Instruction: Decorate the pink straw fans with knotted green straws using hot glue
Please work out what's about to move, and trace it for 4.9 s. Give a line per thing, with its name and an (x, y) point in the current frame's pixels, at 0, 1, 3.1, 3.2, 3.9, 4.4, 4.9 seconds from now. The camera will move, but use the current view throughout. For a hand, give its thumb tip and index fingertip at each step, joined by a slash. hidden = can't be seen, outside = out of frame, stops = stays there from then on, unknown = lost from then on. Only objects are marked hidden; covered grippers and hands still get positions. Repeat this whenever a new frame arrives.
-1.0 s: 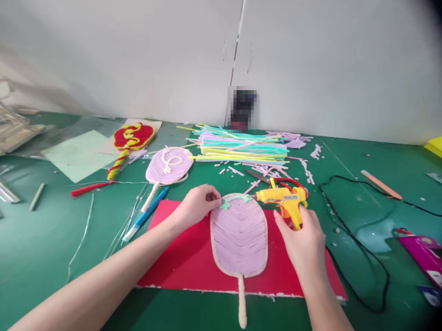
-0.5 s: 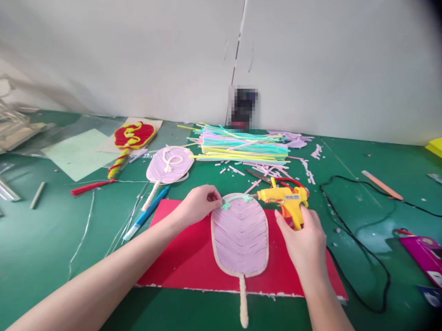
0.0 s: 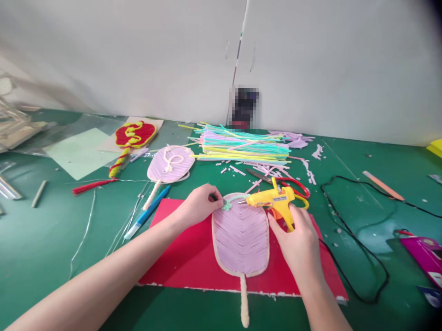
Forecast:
pink straw fan with green knots: (240, 236) (241, 237) (152, 259) (155, 261) (229, 236) (247, 230) (247, 232)
yellow hot glue gun: (278, 200) (272, 201) (342, 201) (340, 201) (339, 200) (289, 197) (276, 199)
left hand: (223, 202)/(221, 204) (224, 204)/(223, 207) (216, 194)/(208, 201) (215, 195)/(210, 199) unknown
right hand: (272, 215)/(282, 203) (271, 216)/(279, 203) (315, 211)/(322, 213) (313, 210)/(320, 212) (311, 208)/(319, 209) (281, 212)/(292, 205) (276, 215)/(283, 202)

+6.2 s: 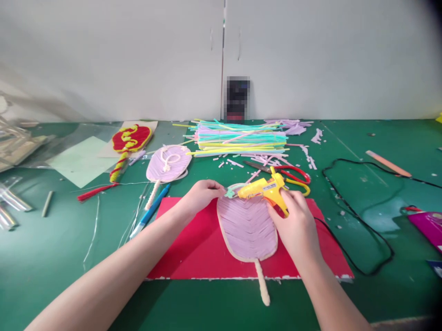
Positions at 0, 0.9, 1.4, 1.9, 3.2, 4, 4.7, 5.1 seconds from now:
pink straw fan with green knots: (247, 223) (247, 224) (248, 223) (248, 223) (251, 236) stops
yellow hot glue gun: (268, 188) (269, 188) (267, 188) (269, 188) (255, 205) (254, 206) (252, 209) (252, 209)
left hand: (227, 192)/(226, 194) (227, 193)/(226, 194) (227, 193)/(226, 194) (227, 193)/(226, 194) (245, 197)/(256, 191) (245, 200)/(257, 194) (243, 196)/(252, 198) (242, 196)/(252, 197)
right hand: (271, 203)/(275, 190) (277, 204)/(275, 190) (276, 205)/(273, 190) (277, 204)/(276, 190) (261, 220)/(261, 202) (257, 223)/(260, 204) (253, 224)/(259, 211) (254, 224)/(258, 209)

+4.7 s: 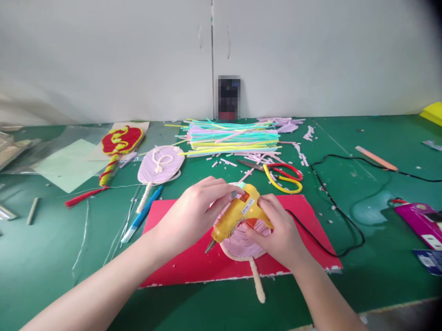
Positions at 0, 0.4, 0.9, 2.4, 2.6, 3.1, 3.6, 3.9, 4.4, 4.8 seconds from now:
pink straw fan with green knots: (243, 235) (243, 235) (240, 223) stops
yellow hot glue gun: (243, 208) (243, 208) (271, 184) (259, 188) (259, 188) (260, 186) (258, 189) (260, 189) (259, 187) (268, 187)
left hand: (232, 196)/(242, 197) (232, 195)/(243, 196) (217, 191)/(219, 193) (218, 192)/(218, 197) (218, 192)/(217, 198) (218, 193)/(217, 197) (217, 195)/(217, 198) (217, 194)/(217, 198) (216, 194)/(216, 198) (219, 196)/(219, 199)
right hand: (245, 223)/(251, 209) (246, 223)/(250, 208) (266, 201)/(276, 190) (268, 203)/(265, 188) (268, 203)/(265, 188) (269, 202)/(266, 188) (268, 204)/(265, 190) (270, 204)/(267, 190) (269, 202)/(266, 188) (275, 202)/(274, 188)

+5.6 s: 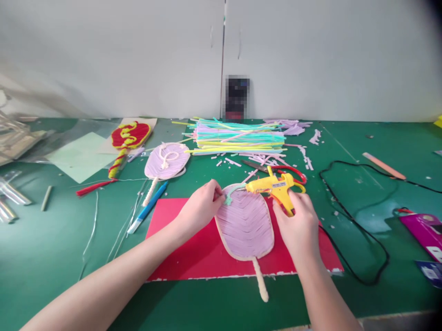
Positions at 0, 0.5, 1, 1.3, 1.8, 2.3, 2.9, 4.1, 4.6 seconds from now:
yellow hot glue gun: (276, 187) (308, 165) (298, 160) (287, 171) (290, 175) stops
left hand: (222, 197)/(221, 196) (223, 199)/(222, 196) (236, 195)/(230, 189) (236, 194)/(230, 187) (238, 195)/(233, 190) (239, 201)/(231, 204) (238, 201)/(231, 204) (238, 197)/(230, 203) (237, 200)/(226, 206)
right hand: (279, 202)/(281, 190) (299, 181)/(306, 184) (288, 173)/(296, 172) (286, 175)/(294, 169) (264, 190)/(258, 191) (261, 190)/(257, 191) (262, 191)/(258, 192) (259, 192)/(257, 196) (259, 193)/(257, 196)

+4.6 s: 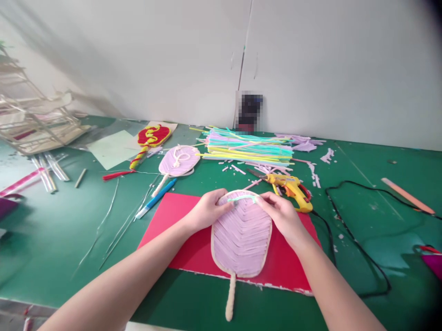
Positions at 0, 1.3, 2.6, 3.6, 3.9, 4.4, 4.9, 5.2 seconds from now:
pink straw fan with green knots: (240, 234) (241, 237) (232, 179) (213, 174) (226, 179) (213, 178) (216, 195) (215, 195)
left hand: (236, 203)/(225, 207) (238, 204)/(228, 209) (229, 191)/(234, 188) (211, 185)/(210, 181) (224, 189)/(223, 184) (212, 188)/(211, 185) (216, 196)/(215, 198) (201, 204)/(194, 213)
right hand: (258, 199)/(256, 203) (257, 201)/(255, 204) (261, 197)/(260, 196) (270, 190)/(253, 187) (234, 213)/(230, 208) (343, 172)/(336, 180) (301, 188)/(303, 188) (284, 190)/(293, 194)

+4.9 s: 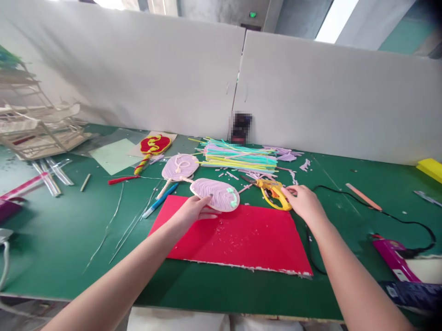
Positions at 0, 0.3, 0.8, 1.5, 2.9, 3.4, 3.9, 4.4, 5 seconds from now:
yellow hot glue gun: (276, 189) (273, 187) (276, 180) (261, 189) stops
left hand: (215, 195)/(214, 198) (203, 203)/(196, 210) (226, 202)/(227, 205) (231, 209)/(229, 204) stops
right hand: (283, 190)/(285, 191) (270, 192)/(278, 196) (274, 189)/(282, 185) (263, 205)/(268, 196) (266, 205)/(263, 197) (267, 205)/(263, 197) (268, 204)/(265, 195) (264, 205)/(266, 194) (262, 206)/(265, 195)

